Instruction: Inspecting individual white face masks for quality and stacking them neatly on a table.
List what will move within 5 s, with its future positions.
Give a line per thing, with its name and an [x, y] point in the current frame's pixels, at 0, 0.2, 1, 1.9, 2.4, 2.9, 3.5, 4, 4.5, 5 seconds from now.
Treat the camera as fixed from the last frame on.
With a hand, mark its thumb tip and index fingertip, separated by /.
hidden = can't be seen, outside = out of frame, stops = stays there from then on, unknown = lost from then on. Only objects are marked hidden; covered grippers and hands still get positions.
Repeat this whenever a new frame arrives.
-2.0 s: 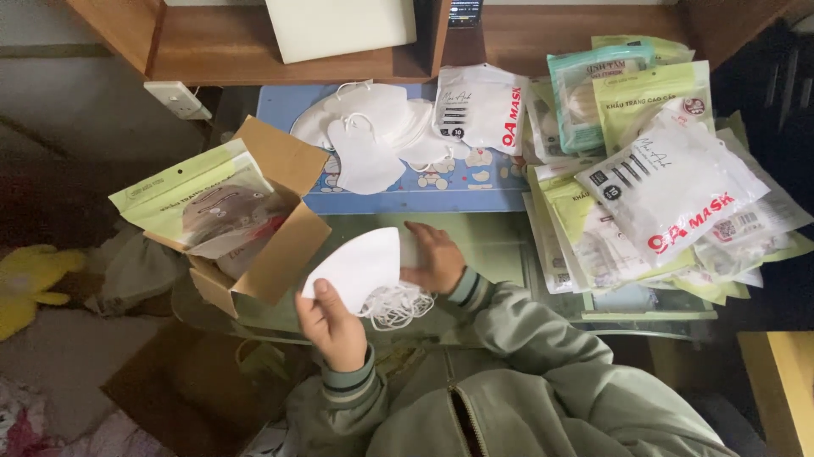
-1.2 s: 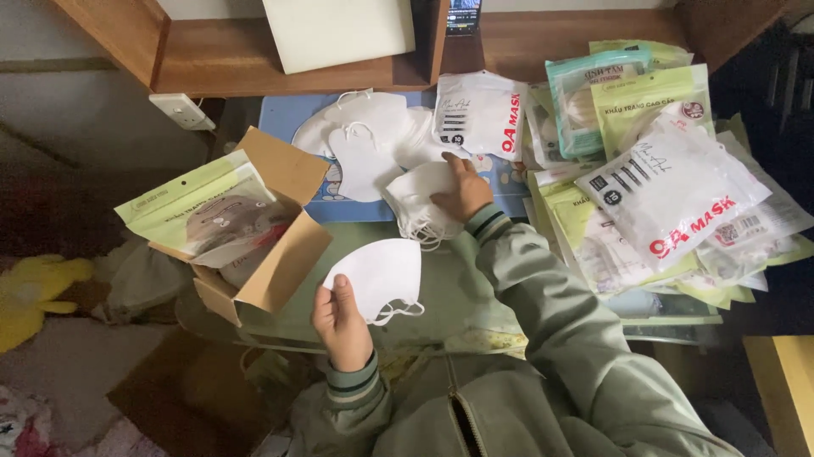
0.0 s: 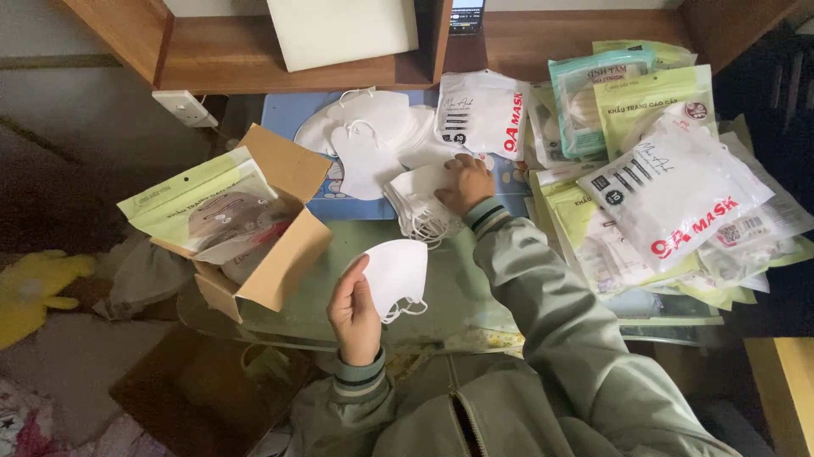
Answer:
white face mask: hidden hidden hidden hidden [424, 193] [407, 266] hidden hidden hidden hidden
left hand: [357, 277]/[366, 257] [358, 277]/[365, 256] [360, 272]/[356, 255] [364, 269]/[366, 261] [357, 268]/[362, 263] [356, 266]/[360, 257] [369, 273]/[371, 275] [365, 276]/[360, 270] [374, 269]/[369, 254] [369, 268]/[367, 254]
right hand: [439, 193]/[447, 168] [439, 194]/[443, 168] [444, 190]/[447, 186] [435, 197]/[445, 162] [439, 183]/[440, 173] [429, 239]/[427, 231] [483, 326]/[454, 331] [453, 308]/[440, 289] [424, 202]/[437, 160] [447, 180]/[446, 176]

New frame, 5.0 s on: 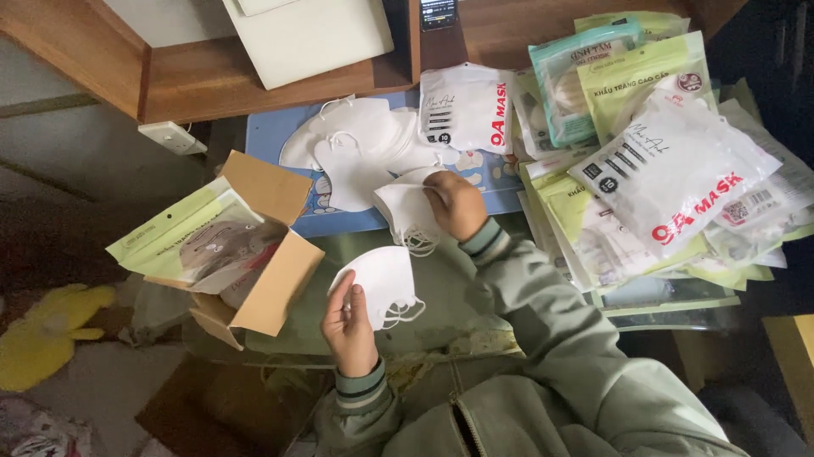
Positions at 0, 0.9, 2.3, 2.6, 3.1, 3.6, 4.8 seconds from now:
bunch of white face masks: [380, 282] [392, 288] [387, 289] [381, 289] [388, 295] [393, 297] [394, 283]
white face mask: hidden hidden hidden [423, 207] [393, 279] [398, 285] hidden
left hand: [356, 289]/[353, 275] [360, 287]/[367, 310] [351, 290]/[363, 289] [349, 291]/[362, 293] [359, 287]/[366, 281] [367, 289]/[370, 283] [373, 292]/[369, 277]
right hand: [429, 190]/[428, 186] [417, 201]/[430, 157] [419, 197]/[423, 167] [425, 215]/[432, 193] [400, 289]/[398, 259] [397, 271]/[399, 258] [422, 201]/[436, 161]

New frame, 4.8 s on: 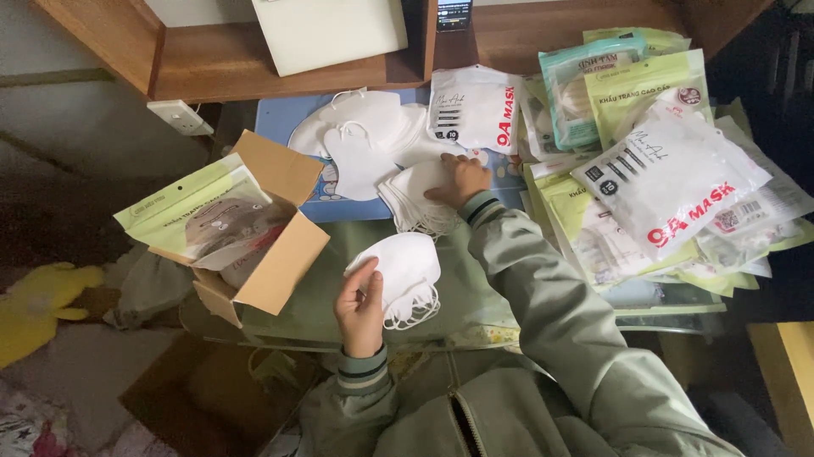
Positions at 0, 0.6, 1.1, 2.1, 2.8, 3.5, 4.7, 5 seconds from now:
bunch of white face masks: [399, 268] [391, 266] [394, 274] [397, 270] [381, 275] [398, 274] stops
white face mask: hidden [422, 178] [402, 268] hidden hidden hidden hidden hidden
left hand: [379, 275]/[376, 261] [375, 273]/[369, 259] [377, 270]/[371, 264] [368, 273]/[370, 271] [360, 271]/[362, 267] [371, 277]/[371, 272] [373, 272]/[374, 270] [372, 267]/[369, 265]
right hand: [428, 195]/[444, 157] [432, 185]/[439, 168] [403, 270]/[404, 243] [427, 196]/[443, 152] [434, 198]/[438, 197] [416, 220]/[417, 216] [432, 201]/[440, 165] [440, 192]/[446, 172]

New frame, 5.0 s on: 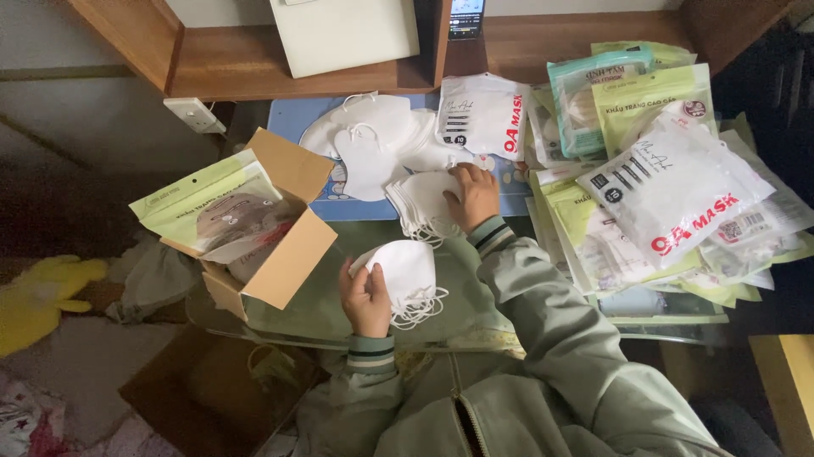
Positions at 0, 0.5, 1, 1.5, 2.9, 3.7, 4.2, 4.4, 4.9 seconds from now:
white face mask: hidden [435, 213] [406, 265] hidden hidden hidden hidden hidden hidden
left hand: [377, 265]/[374, 263] [368, 274]/[370, 271] [377, 268]/[379, 263] [360, 269]/[338, 252] [382, 261]/[379, 253] [377, 260]/[376, 252] [380, 261]/[378, 253] [382, 260]/[379, 251] [377, 262]/[378, 258]
right hand: [446, 195]/[452, 175] [450, 206]/[456, 203] [413, 253]/[418, 247] [433, 201]/[449, 169] [411, 249]/[412, 241] [432, 198]/[446, 167] [433, 195]/[444, 172] [435, 194]/[444, 176] [445, 188]/[447, 174]

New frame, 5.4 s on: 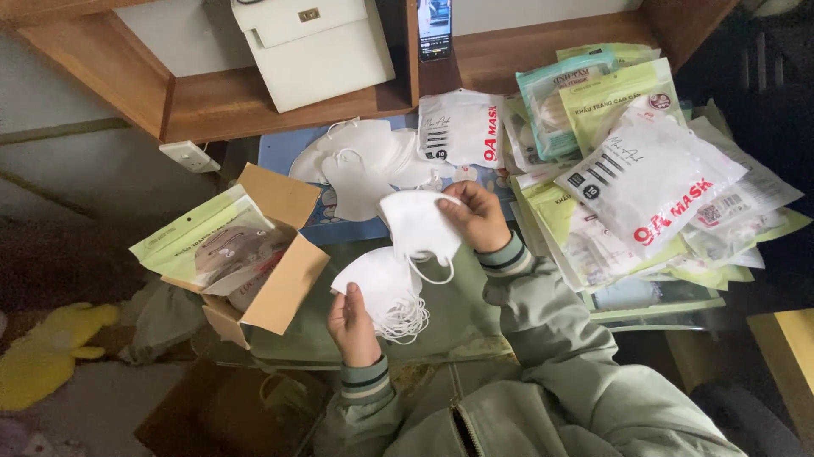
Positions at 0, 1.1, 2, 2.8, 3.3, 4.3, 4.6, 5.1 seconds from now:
bunch of white face masks: [380, 286] [388, 281] [395, 284] [398, 288] [393, 286] [384, 287] [397, 292] [386, 280]
white face mask: hidden hidden [422, 205] [400, 282] hidden hidden hidden hidden
white face mask: hidden hidden hidden hidden hidden [425, 226] [407, 272] hidden
left hand: [354, 286]/[355, 279] [374, 287]/[339, 270] [378, 288]/[380, 274] [373, 287]/[374, 282] [371, 281]/[372, 274] [361, 283]/[365, 278] [371, 279]/[380, 275] [360, 279]/[360, 273]
right hand: [438, 202]/[441, 199] [417, 216]/[428, 185] [437, 191]/[441, 186] [400, 256]/[398, 252] [434, 208]/[447, 182] [444, 203]/[443, 201] [420, 246]/[419, 242] [429, 214]/[432, 203]

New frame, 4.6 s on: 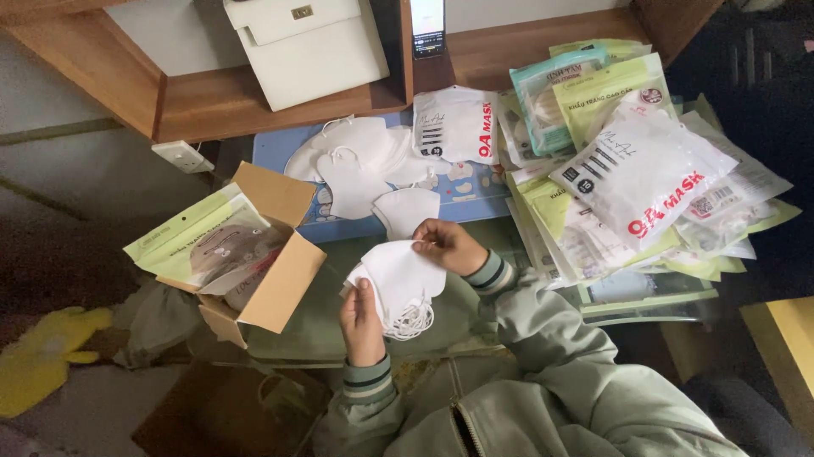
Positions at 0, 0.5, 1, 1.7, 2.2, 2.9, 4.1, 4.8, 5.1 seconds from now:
bunch of white face masks: [392, 292] [384, 278] [394, 274] [404, 282] [403, 282] [411, 287] [396, 301] [428, 221] [428, 221]
white face mask: hidden hidden hidden [419, 213] [426, 214] [405, 266] hidden hidden hidden
white face mask: hidden hidden hidden hidden hidden hidden [341, 293] [378, 282] [371, 282]
left hand: [366, 280]/[375, 276] [354, 280]/[355, 273] [373, 281]/[347, 265] [377, 287]/[374, 274] [374, 286]/[373, 275] [370, 277]/[377, 272] [316, 328]/[322, 325] [350, 294]/[345, 285] [349, 292]/[345, 286]
right hand: [414, 245]/[413, 241] [424, 214]/[426, 202] [408, 215]/[421, 181] [427, 213]/[432, 192] [437, 211]/[445, 194] [408, 265]/[415, 254] [391, 296]/[379, 258] [428, 199]/[430, 178] [432, 209]/[434, 205]

